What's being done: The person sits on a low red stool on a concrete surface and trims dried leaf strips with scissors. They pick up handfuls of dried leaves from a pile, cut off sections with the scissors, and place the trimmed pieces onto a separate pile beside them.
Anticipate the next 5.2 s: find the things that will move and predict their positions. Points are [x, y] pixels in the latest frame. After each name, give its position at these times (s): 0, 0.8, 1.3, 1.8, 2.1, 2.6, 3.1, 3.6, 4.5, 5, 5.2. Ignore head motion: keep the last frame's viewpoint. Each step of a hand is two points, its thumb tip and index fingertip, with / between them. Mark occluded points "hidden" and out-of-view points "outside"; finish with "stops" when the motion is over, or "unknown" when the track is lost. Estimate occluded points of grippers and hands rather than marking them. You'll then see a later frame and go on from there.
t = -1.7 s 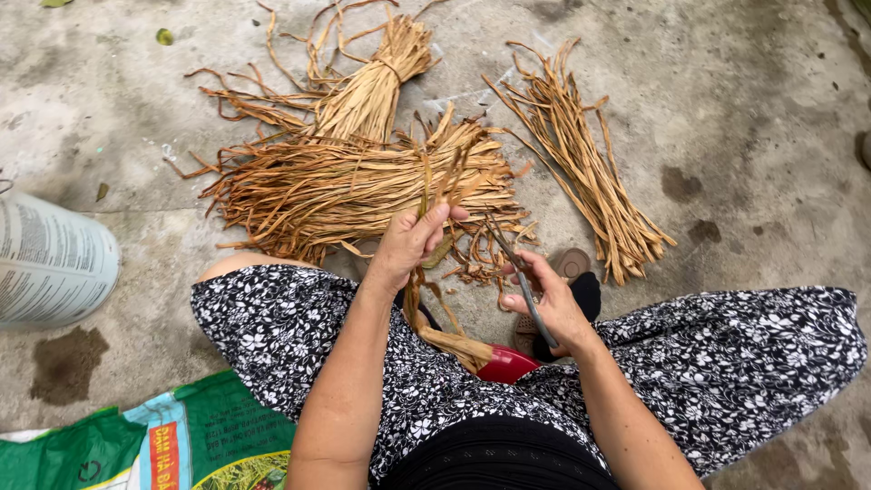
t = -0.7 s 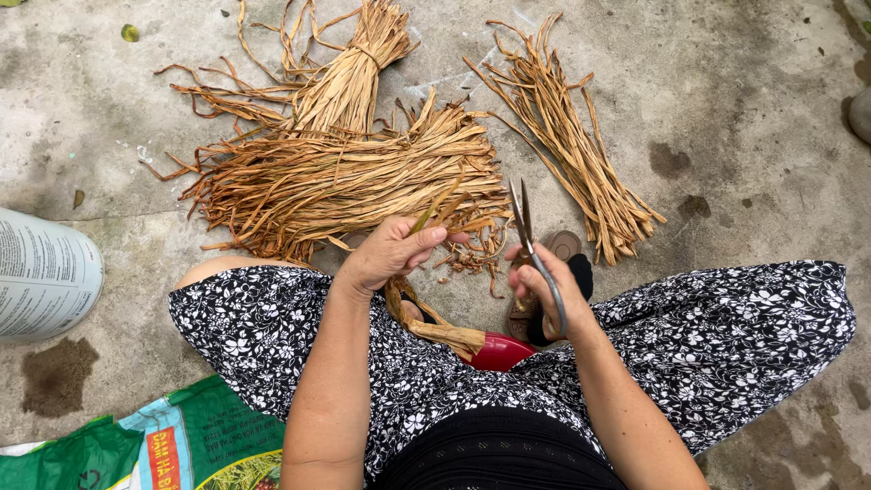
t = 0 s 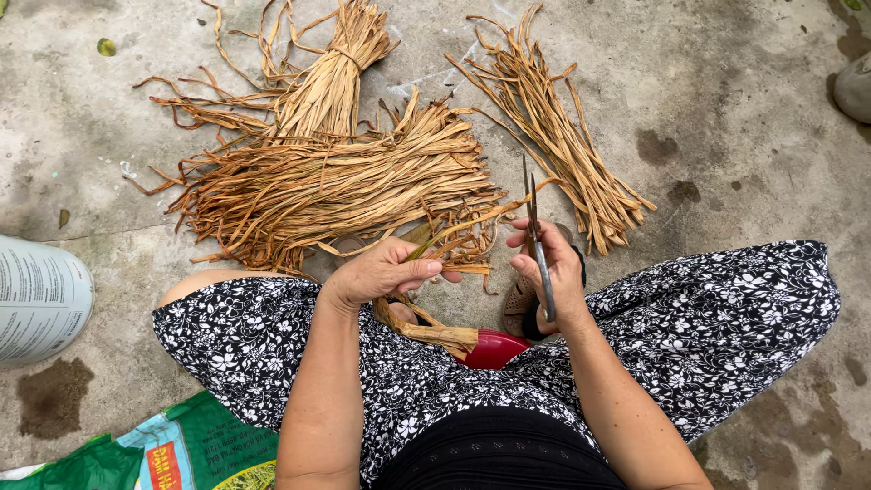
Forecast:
metal scissors: [535, 235] [496, 238] [457, 233] [619, 158] [623, 193] [597, 193] [549, 194] [525, 179] [519, 228] [498, 204] [522, 192]
thin bunch of dried leaf strips: [386, 295] [415, 274] [352, 156] [564, 92] hidden hidden hidden hidden hidden hidden hidden
thick bunch of dried leaf strips: hidden hidden hidden hidden hidden hidden hidden [410, 116] [480, 245] [426, 242] [426, 240]
left hand: [439, 268]/[453, 280] [427, 207]/[454, 219] [290, 72]/[338, 81] [496, 34]/[479, 18] [418, 144]/[402, 135] [389, 184]/[380, 153] [402, 185]/[387, 179] [430, 114]/[433, 117] [476, 262]/[451, 181] [448, 217]/[463, 225] [440, 220]/[454, 206]
right hand: [509, 259]/[517, 226] [469, 281]/[478, 234] [448, 264]/[451, 234] [588, 166]/[605, 145] [590, 191]/[624, 184] [576, 195]/[600, 185] [533, 201]/[545, 185] [511, 183]/[509, 182] [475, 244]/[480, 203] [477, 248]/[486, 193] [494, 229]/[507, 183]

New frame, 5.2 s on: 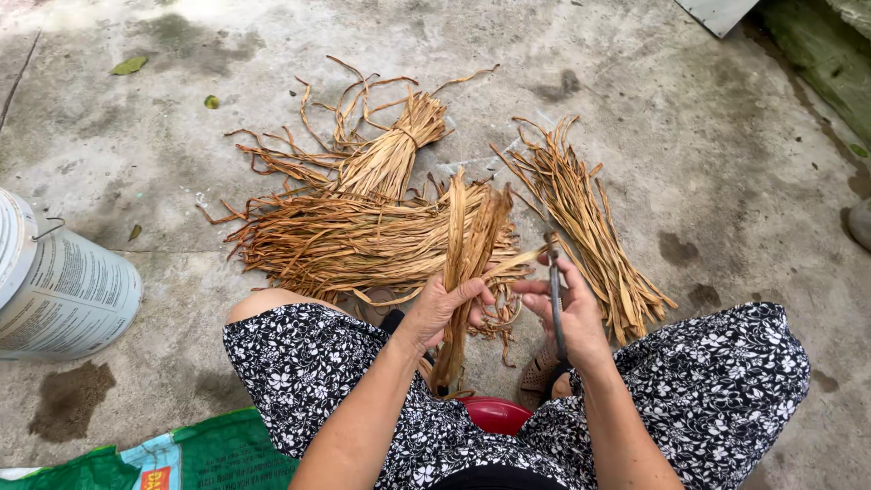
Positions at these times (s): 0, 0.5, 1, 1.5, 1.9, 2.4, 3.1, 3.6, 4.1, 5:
metal scissors: [554, 269] [567, 273] [545, 305] [539, 297] [598, 276] [585, 284] [559, 296] [529, 309] [535, 304] [587, 309]
thick bunch of dried leaf strips: [460, 299] [487, 314] [431, 295] [432, 300] [428, 304] [426, 302] [423, 296] [425, 307] [428, 306] [458, 327]
left hand: [476, 283]/[489, 273] [504, 316]/[514, 300] [460, 278]/[461, 272] [466, 286]/[464, 269] [463, 290]/[463, 273] [459, 295]/[460, 282] [451, 284]/[455, 275] [462, 302]/[462, 300] [461, 292]/[461, 294] [495, 327]/[501, 329]
right hand: [524, 298]/[540, 260] [535, 294]/[558, 263] [523, 333]/[533, 284] [527, 325]/[527, 297] [559, 295]/[574, 272] [551, 297]/[562, 274] [534, 320]/[538, 297] [511, 340]/[518, 305] [518, 330]/[523, 308] [537, 324]/[561, 291]

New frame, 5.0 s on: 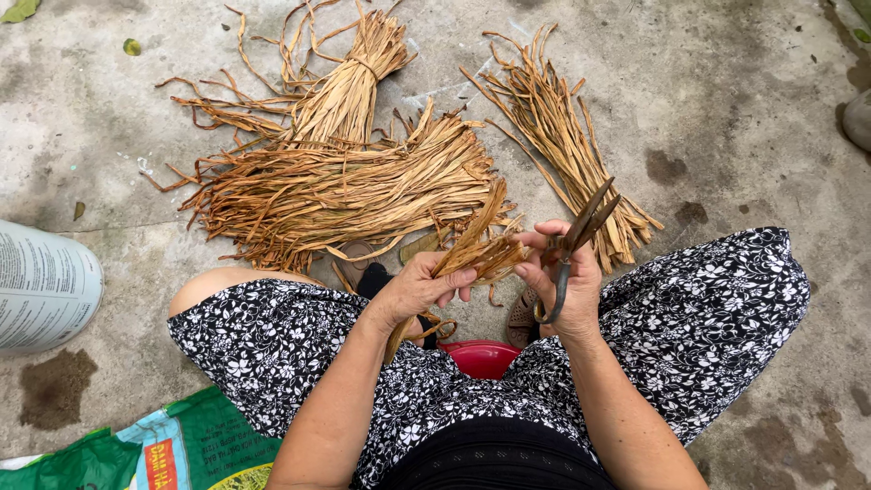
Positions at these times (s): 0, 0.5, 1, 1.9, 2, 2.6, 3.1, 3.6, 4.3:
metal scissors: [568, 245] [560, 235] [495, 255] [500, 250] [501, 252] [567, 233] [561, 245] [557, 228] [530, 250]
thick bunch of dried leaf strips: [435, 278] [443, 270] [434, 266] [453, 269] [453, 271] [454, 271] [456, 272] [471, 280] [431, 262]
left hand: [473, 274]/[481, 273] [477, 261]/[487, 253] [452, 243]/[462, 233] [476, 253]/[483, 248] [477, 253]/[485, 250] [476, 253]/[489, 243] [482, 254]/[490, 253] [497, 274]/[503, 249] [449, 242]/[447, 235]
right hand: [517, 266]/[540, 229] [518, 256]/[551, 218] [466, 284]/[496, 245] [468, 276]/[494, 238] [470, 276]/[492, 238] [520, 246]/[540, 228] [519, 247]/[547, 225] [511, 248]/[537, 218] [499, 269]/[514, 234]

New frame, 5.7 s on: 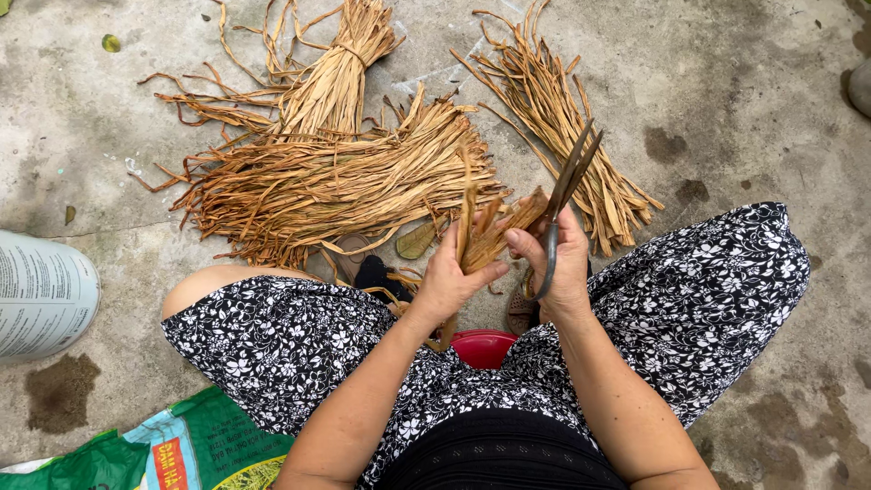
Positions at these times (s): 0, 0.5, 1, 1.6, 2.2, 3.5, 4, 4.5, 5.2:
metal scissors: [554, 210] [555, 212] [529, 206] [492, 234] [488, 236] [527, 231] [543, 210] [520, 220] [529, 222]
thick bunch of dried leaf strips: [470, 265] [434, 259] [455, 261] [442, 256] [444, 258] [470, 256] [469, 261] [456, 259] [446, 268]
left hand: [503, 264]/[479, 217] [454, 232]/[455, 232] [484, 244]/[480, 236] [468, 235]/[465, 224] [468, 237]/[464, 222] [490, 253]/[465, 205] [491, 257]/[485, 211] [473, 237]/[472, 232] [442, 236]/[464, 234]
right hand: [507, 234]/[527, 199] [512, 243]/[523, 204] [496, 231]/[514, 194] [463, 269]/[496, 217] [468, 266]/[490, 232] [491, 250]/[510, 219] [507, 235]/[521, 209] [490, 244]/[500, 214] [497, 247]/[506, 216]

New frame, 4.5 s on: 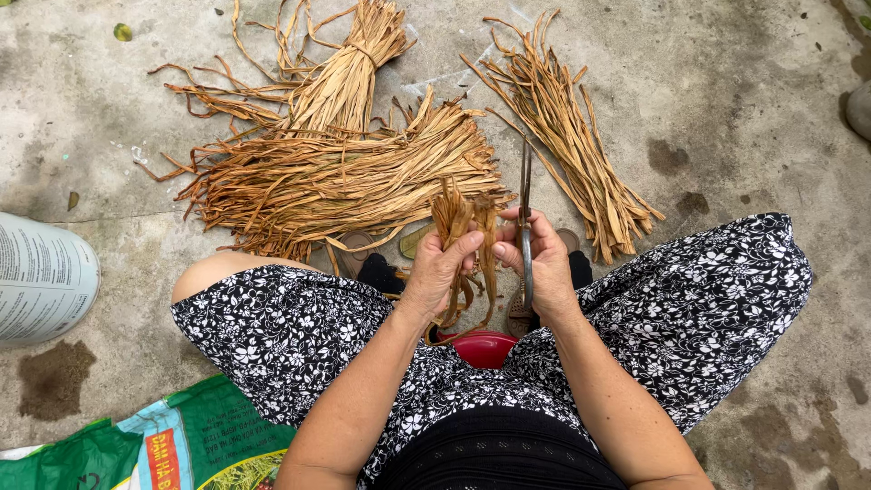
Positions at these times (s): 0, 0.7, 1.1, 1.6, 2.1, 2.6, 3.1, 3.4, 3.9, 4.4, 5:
metal scissors: [525, 222] [534, 225] [534, 226] [544, 226] [543, 226] [488, 252] [488, 250] [491, 244] [534, 228] [545, 234] [546, 238]
thick bunch of dried leaf strips: [460, 259] [451, 267] [450, 268] [469, 276] [470, 271] [433, 256] [437, 254] [445, 255] [455, 257] [452, 270] [450, 279]
left hand: [478, 237]/[477, 232] [448, 234]/[470, 233] [447, 232]/[467, 242] [485, 250]/[498, 250] [491, 254]/[493, 248] [455, 228]/[453, 217] [463, 229]/[462, 220] [473, 234]/[471, 222] [478, 237]/[486, 225] [486, 261]/[496, 255] [488, 290]/[497, 267]
right hand: [494, 245]/[505, 216] [501, 248]/[511, 218] [501, 249]/[512, 218] [501, 252]/[521, 216] [504, 245]/[521, 215] [463, 282]/[484, 231] [462, 282]/[478, 241] [468, 273]/[481, 244] [505, 247]/[514, 223] [522, 270]/[528, 222] [521, 278]/[531, 225]

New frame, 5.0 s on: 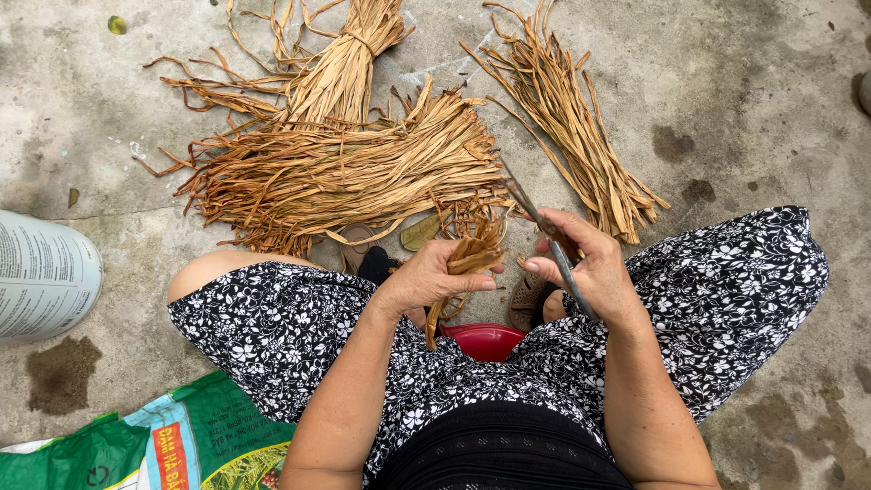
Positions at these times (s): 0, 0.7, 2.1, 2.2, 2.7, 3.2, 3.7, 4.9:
metal scissors: [548, 230] [537, 249] [619, 194] [644, 195] [505, 286] [476, 320] [518, 239] [504, 251]
thick bunch of dried leaf strips: [452, 272] [455, 269] [538, 218] [564, 213] [425, 217] [396, 222] [410, 250] [416, 257]
left hand: [490, 283]/[499, 259] [497, 275]/[501, 255] [503, 227]/[502, 229] [517, 247]/[533, 273] [395, 158]/[412, 155] [349, 139]/[369, 129] [433, 188]/[441, 182] [450, 203]/[451, 196]
right hand: [523, 271]/[534, 217] [525, 283]/[535, 234] [553, 208]/[576, 186] [567, 210]/[595, 189] [484, 321]/[481, 294] [501, 343]/[476, 313] [513, 279]/[516, 234] [495, 294]/[512, 245]

